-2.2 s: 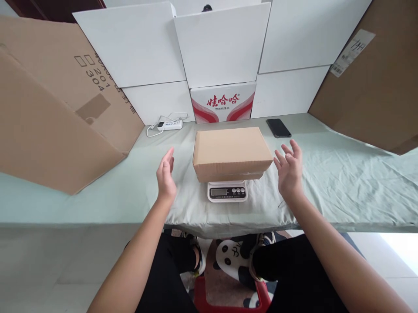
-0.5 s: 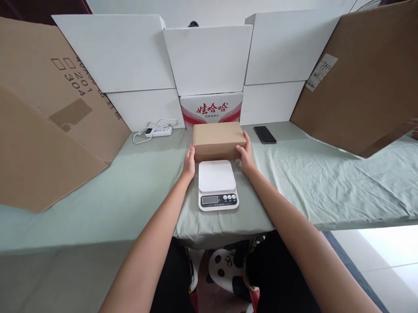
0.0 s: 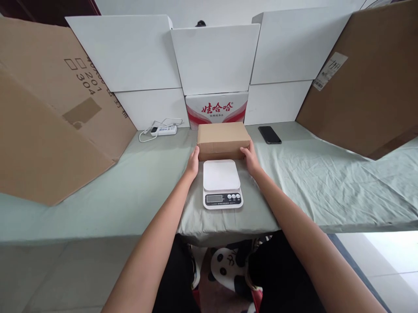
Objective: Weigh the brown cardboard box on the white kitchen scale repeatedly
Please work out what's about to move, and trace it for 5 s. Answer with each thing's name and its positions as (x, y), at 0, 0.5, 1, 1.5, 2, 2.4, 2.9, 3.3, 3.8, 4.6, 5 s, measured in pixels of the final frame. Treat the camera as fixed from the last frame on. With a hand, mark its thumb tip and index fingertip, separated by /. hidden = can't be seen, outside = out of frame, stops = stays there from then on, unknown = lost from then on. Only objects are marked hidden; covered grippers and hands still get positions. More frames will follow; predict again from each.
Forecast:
small brown cardboard box: (223, 142) (226, 147) (227, 159) (226, 160) (226, 160) (226, 160) (226, 160) (225, 158) (221, 138) (221, 143) (221, 143)
left hand: (195, 145)/(200, 143) (190, 158)/(197, 149) (192, 178)/(197, 167) (188, 177)/(194, 167) (156, 165)/(163, 155) (170, 166)/(177, 157) (181, 168)/(185, 158) (187, 168)/(198, 158) (194, 143)/(198, 140) (177, 145)/(180, 144) (185, 150)/(182, 147)
right hand: (240, 148)/(245, 133) (246, 159)/(259, 135) (247, 177)/(260, 153) (248, 176)/(259, 153) (262, 166)/(271, 148) (265, 164)/(268, 149) (266, 161)/(262, 149) (255, 161)/(258, 143) (238, 144)/(246, 126) (251, 146)/(256, 134) (245, 147)/(248, 136)

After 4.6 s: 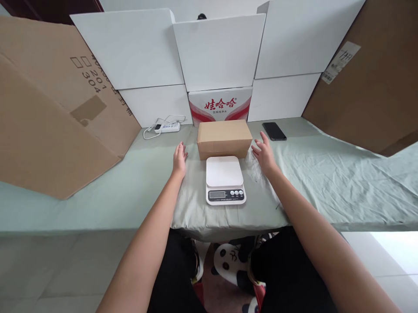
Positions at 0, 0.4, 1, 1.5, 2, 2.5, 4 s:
small brown cardboard box: (224, 140) (224, 140) (224, 139) (223, 132) (228, 155) stops
left hand: (180, 142)/(183, 141) (188, 147)/(186, 144) (188, 142)/(197, 143) (195, 141)/(197, 142) (194, 167)/(192, 159) (195, 167)/(193, 159) (167, 159)/(174, 151)
right hand: (255, 142)/(260, 131) (249, 144)/(251, 133) (245, 145)/(246, 132) (242, 144)/(253, 123) (249, 172)/(263, 147) (248, 172)/(260, 148) (273, 158)/(268, 154)

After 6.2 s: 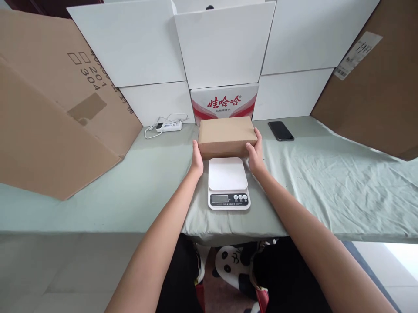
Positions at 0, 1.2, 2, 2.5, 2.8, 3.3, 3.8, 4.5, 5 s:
small brown cardboard box: (227, 138) (228, 133) (233, 158) stops
right hand: (245, 143)/(253, 127) (247, 144)/(254, 125) (257, 178)/(265, 151) (261, 175)/(268, 149) (275, 169)/(284, 144) (267, 172)/(270, 147) (278, 164)/(273, 147) (273, 166)/(268, 149) (271, 166)/(267, 148)

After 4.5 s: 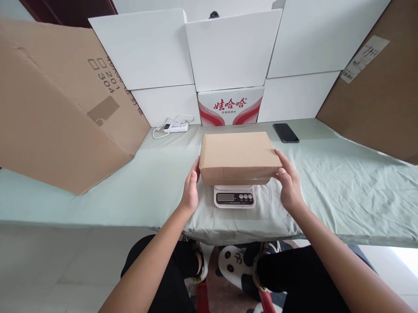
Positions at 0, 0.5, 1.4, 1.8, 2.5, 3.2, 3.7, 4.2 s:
small brown cardboard box: (239, 158) (239, 158) (239, 158) (239, 159) (239, 158) (240, 147) (237, 135) (233, 139)
left hand: (193, 168)/(205, 158) (195, 169)/(210, 160) (195, 168)/(207, 156) (195, 168)/(207, 156) (196, 168)/(208, 157) (197, 156)/(209, 143) unknown
right hand: (278, 167)/(273, 150) (276, 167)/(272, 150) (276, 166)/(272, 149) (277, 166)/(272, 149) (275, 165)/(271, 148) (267, 156)/(267, 138) (258, 141)/(261, 121) (262, 139)/(264, 130)

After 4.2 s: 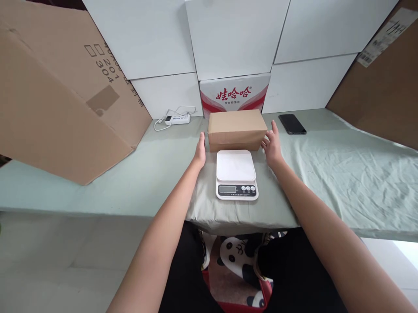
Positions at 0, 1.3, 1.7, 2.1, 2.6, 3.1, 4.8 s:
small brown cardboard box: (236, 130) (239, 122) (239, 137) (245, 146) stops
left hand: (200, 132)/(207, 129) (203, 128)/(216, 125) (198, 145)/(212, 135) (199, 160)/(214, 146) (200, 163)/(215, 152) (200, 163)/(215, 152) (199, 162)/(213, 148)

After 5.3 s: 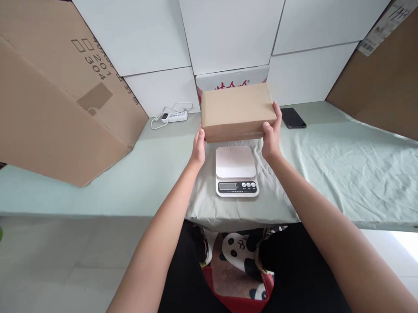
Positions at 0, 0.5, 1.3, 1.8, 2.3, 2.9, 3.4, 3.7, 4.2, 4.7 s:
small brown cardboard box: (237, 113) (236, 125) (235, 125) (235, 125) (235, 125) (242, 139) (242, 143) stops
left hand: (199, 124)/(211, 118) (193, 126)/(199, 122) (203, 131)/(212, 130) (202, 132)/(210, 129) (202, 128)/(214, 129) (196, 153)/(212, 145) (197, 159)/(213, 150) stops

